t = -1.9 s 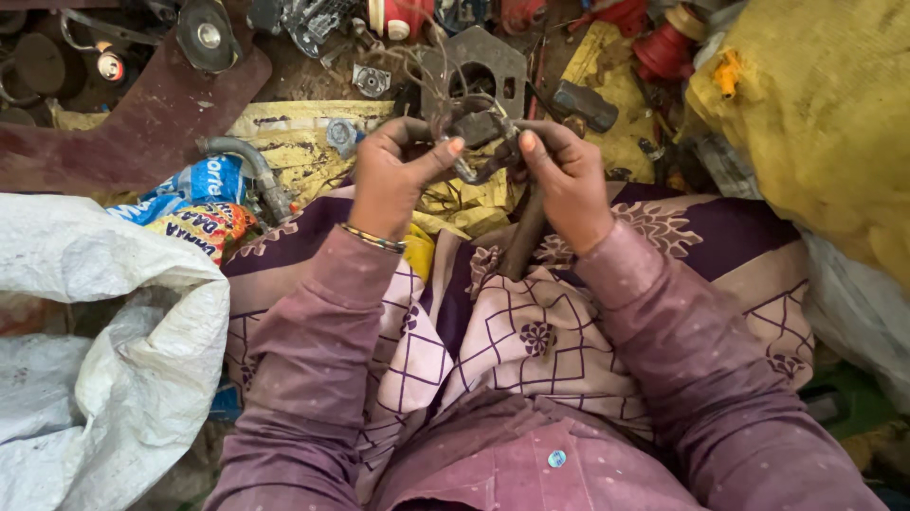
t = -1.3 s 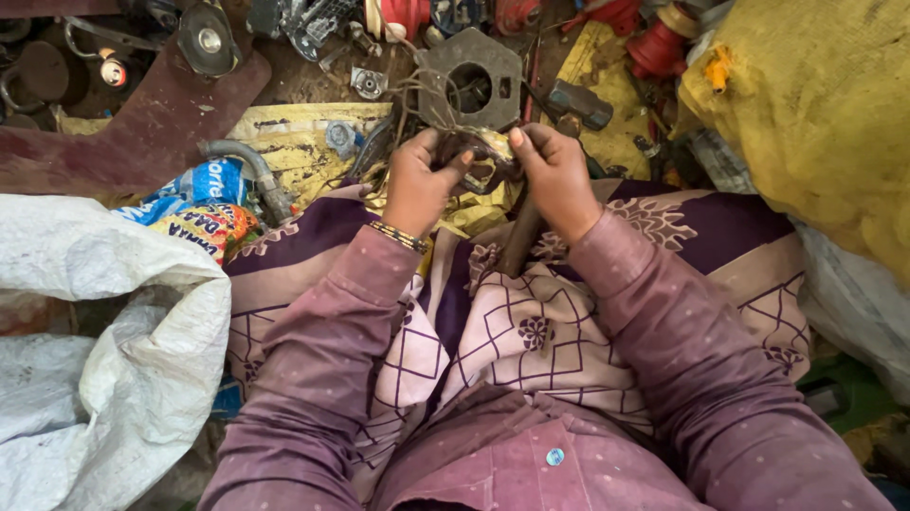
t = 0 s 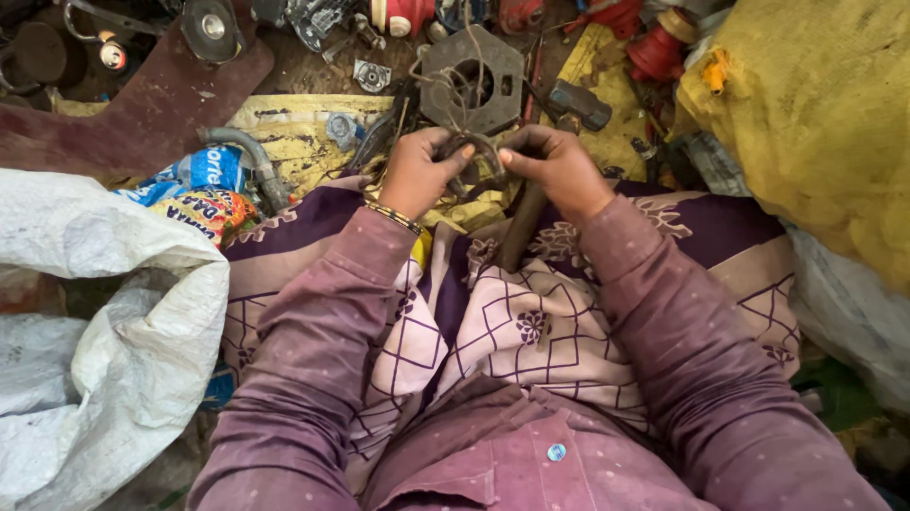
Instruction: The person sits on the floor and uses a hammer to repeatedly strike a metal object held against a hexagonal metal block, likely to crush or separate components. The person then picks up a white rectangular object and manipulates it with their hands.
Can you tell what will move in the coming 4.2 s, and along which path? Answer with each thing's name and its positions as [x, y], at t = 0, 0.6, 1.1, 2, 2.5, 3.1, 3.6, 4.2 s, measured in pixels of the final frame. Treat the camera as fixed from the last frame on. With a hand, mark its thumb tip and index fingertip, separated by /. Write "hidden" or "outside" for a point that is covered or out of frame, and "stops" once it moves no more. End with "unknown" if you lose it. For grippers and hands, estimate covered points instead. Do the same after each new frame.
small dark metal motor part with wire coils: [469, 159] [474, 159] [472, 150] [490, 157] [485, 162] [482, 166] [482, 148] [511, 130]
left hand: [470, 152]/[470, 147] [469, 143]/[465, 147] [461, 132]/[468, 139] [482, 135]/[491, 133] [489, 142]/[489, 147] [474, 136]/[483, 144] [446, 107]/[466, 125] [454, 107]/[465, 132]
right hand: [504, 159]/[499, 153] [519, 126]/[498, 149] [528, 119]/[514, 123] [507, 141]/[514, 124] [498, 153]/[498, 133] [499, 150]/[505, 136] [503, 156]/[495, 130] [516, 142]/[496, 134]

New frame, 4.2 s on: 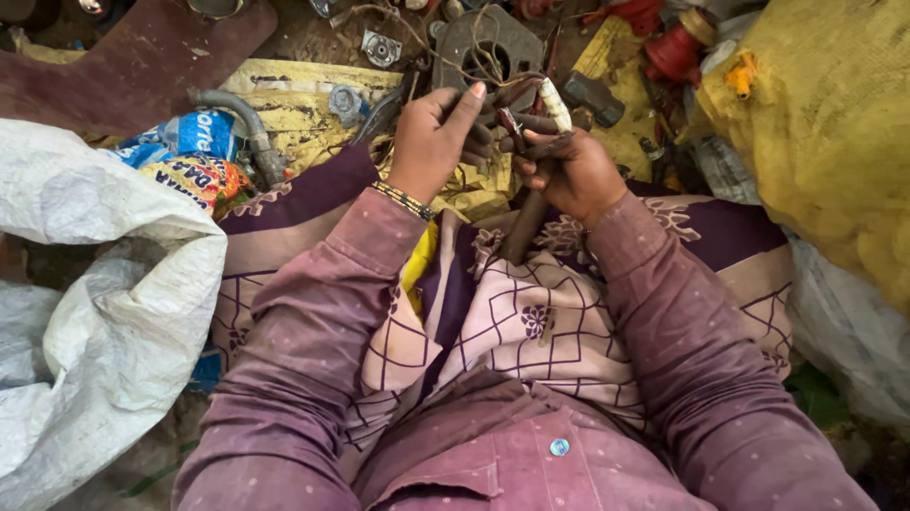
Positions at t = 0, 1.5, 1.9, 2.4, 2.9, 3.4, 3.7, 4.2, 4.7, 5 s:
small dark metal motor part with wire coils: [530, 121] [514, 115] [472, 102] [465, 104] [456, 93] [442, 88] [451, 88] [452, 101] [437, 92] [441, 92]
hammer with wooden handle: [550, 170] [550, 170] [550, 170] [550, 170] [565, 148] [581, 131] [531, 111] [552, 109] [559, 100] [534, 116]
left hand: [476, 90]/[483, 118] [503, 137]/[496, 90] [428, 98]/[456, 65] [458, 92]/[434, 66] [453, 118]/[445, 54] [427, 91]/[416, 82] [429, 84]/[419, 76] [456, 72]/[424, 71] [437, 69]/[415, 53] [435, 85]/[427, 96]
right hand: [533, 133]/[513, 123] [538, 114]/[537, 97] [532, 147]/[535, 120] [558, 122]/[591, 91] [595, 107]/[574, 113] [562, 134]/[575, 104] [515, 141]/[550, 72] [536, 134]/[575, 71] [538, 129]/[578, 74] [519, 142]/[557, 77]

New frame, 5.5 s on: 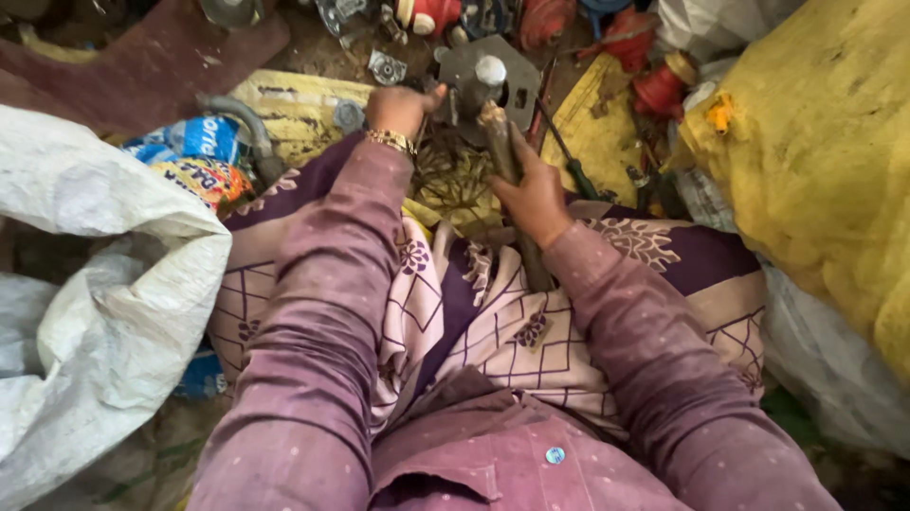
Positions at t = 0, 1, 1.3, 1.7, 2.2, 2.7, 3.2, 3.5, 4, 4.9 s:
hammer with wooden handle: [503, 156] [541, 126] [534, 145] [491, 154] [536, 124] [587, 117] [560, 121] [514, 147] [577, 127] [517, 150]
left hand: [441, 97]/[418, 106] [449, 103]/[424, 106] [436, 87]/[428, 100] [425, 94]/[421, 105] [443, 93]/[419, 105] [438, 92]/[424, 94] [442, 99]/[430, 102] [446, 95]/[427, 100] [458, 107]/[437, 109] [435, 102]/[412, 114]
right hand: [485, 175]/[510, 114] [511, 156]/[546, 99] [512, 166]/[552, 104] [485, 185]/[508, 121] [517, 145]/[548, 83] [544, 152]/[606, 87] [533, 159]/[590, 97] [500, 174]/[523, 111] [539, 158]/[597, 98] [495, 167]/[527, 100]

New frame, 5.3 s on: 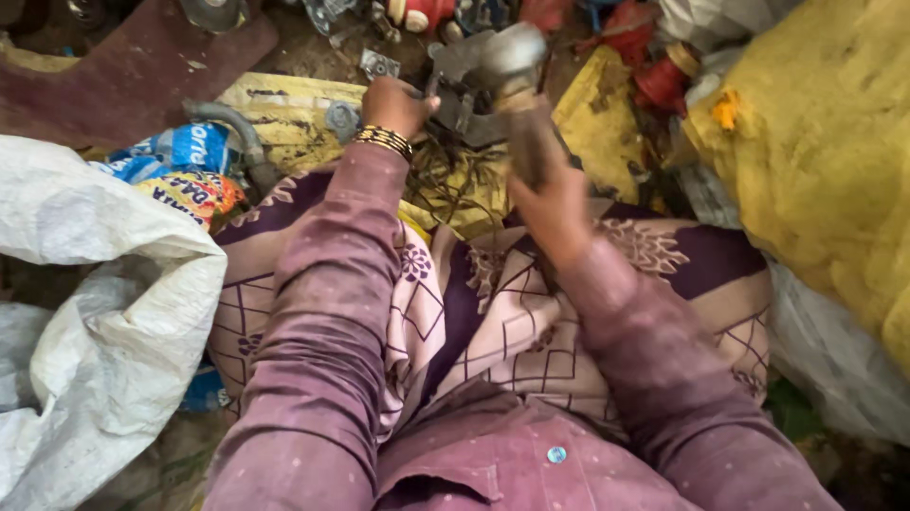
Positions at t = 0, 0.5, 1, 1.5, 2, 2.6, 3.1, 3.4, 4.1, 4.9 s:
small dark metal motor part with wire coils: [451, 111] [452, 116] [434, 102] [434, 105] [433, 106] [437, 100] [427, 103] [440, 108] [489, 126] [506, 146]
hammer with wooden handle: [529, 145] [547, 137] [532, 144] [523, 148] [514, 150] [513, 151] [497, 147] [591, 164] [567, 188] [567, 188]
left hand: [436, 104]/[416, 109] [458, 93]/[432, 93] [420, 93]/[400, 104] [427, 92]/[403, 110] [423, 91]/[404, 107] [423, 89]/[403, 107] [418, 88]/[398, 100] [432, 92]/[412, 100] [476, 127]/[476, 123] [492, 150]/[494, 139]
right hand: [507, 165]/[542, 97] [526, 159]/[576, 91] [514, 173]/[553, 107] [506, 176]/[545, 110] [497, 172]/[527, 106] [499, 172]/[531, 105] [482, 166]/[507, 103] [566, 176]/[597, 107] [515, 139]/[509, 134] [541, 148]/[521, 139]

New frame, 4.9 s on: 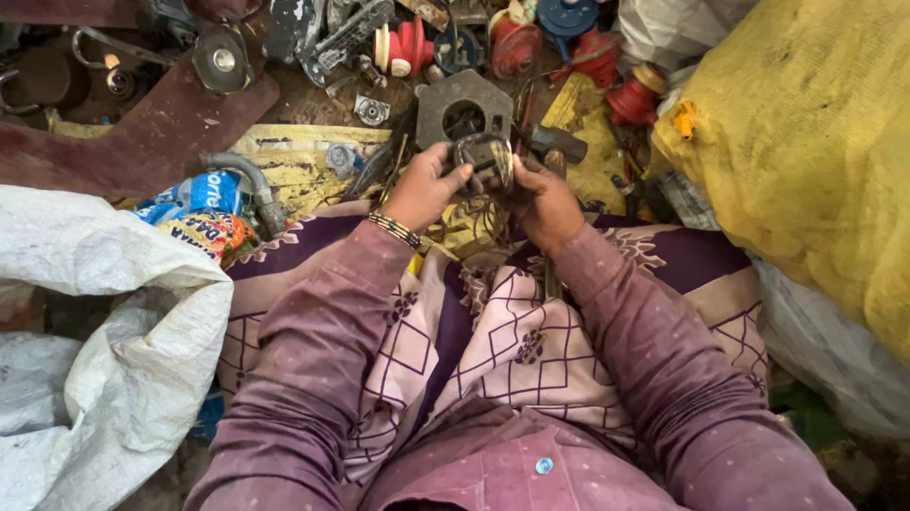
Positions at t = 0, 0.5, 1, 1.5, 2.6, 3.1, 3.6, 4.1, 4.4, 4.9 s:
small dark metal motor part with wire coils: [483, 163] [481, 166] [478, 173] [471, 166] [468, 154] [472, 151] [460, 149] [480, 165] [480, 162] [475, 158]
left hand: [470, 168]/[472, 158] [470, 168]/[470, 162] [469, 180]/[467, 157] [473, 182]/[463, 152] [469, 171]/[465, 159] [465, 154]/[461, 152] [450, 138]/[441, 136] [472, 153]/[468, 146] [471, 152]/[463, 142] [470, 150]/[460, 140]
right hand: [516, 161]/[497, 155] [511, 163]/[491, 161] [493, 166]/[485, 176] [496, 157]/[494, 166] [473, 184]/[504, 120] [484, 174]/[495, 164] [566, 126]/[604, 87] [512, 143]/[499, 158] [518, 149]/[523, 133] [510, 149]/[510, 143]

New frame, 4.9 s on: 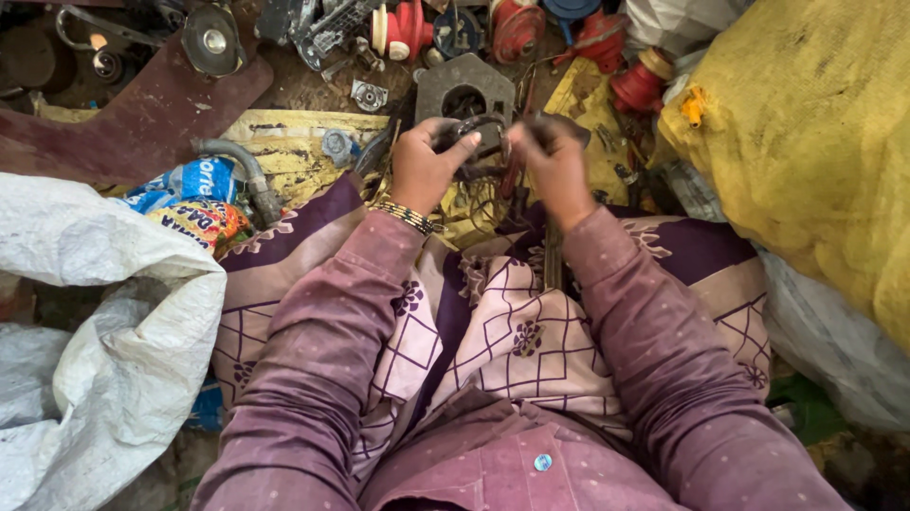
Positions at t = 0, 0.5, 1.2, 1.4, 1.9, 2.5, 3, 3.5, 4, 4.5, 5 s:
small dark metal motor part with wire coils: [481, 146] [483, 135] [502, 137] [499, 139] [494, 149] [484, 149] [455, 140] [426, 146] [442, 166] [430, 163] [403, 132]
left hand: [475, 137]/[465, 128] [460, 126]/[469, 120] [469, 137]/[476, 110] [471, 138]/[469, 110] [477, 142]/[465, 117] [474, 142]/[476, 102] [449, 106]/[448, 112] [442, 105]/[421, 116] [420, 104]/[447, 117] [434, 112]/[440, 127] [410, 106]/[397, 116]
right hand: [516, 137]/[516, 132] [521, 132]/[509, 127] [526, 134]/[515, 123] [517, 137]/[507, 126] [509, 147]/[496, 140] [510, 159]/[494, 156] [474, 173]/[476, 166] [466, 188]/[466, 181] [464, 192]/[464, 190] [448, 206]/[467, 194] [459, 206]/[486, 224]

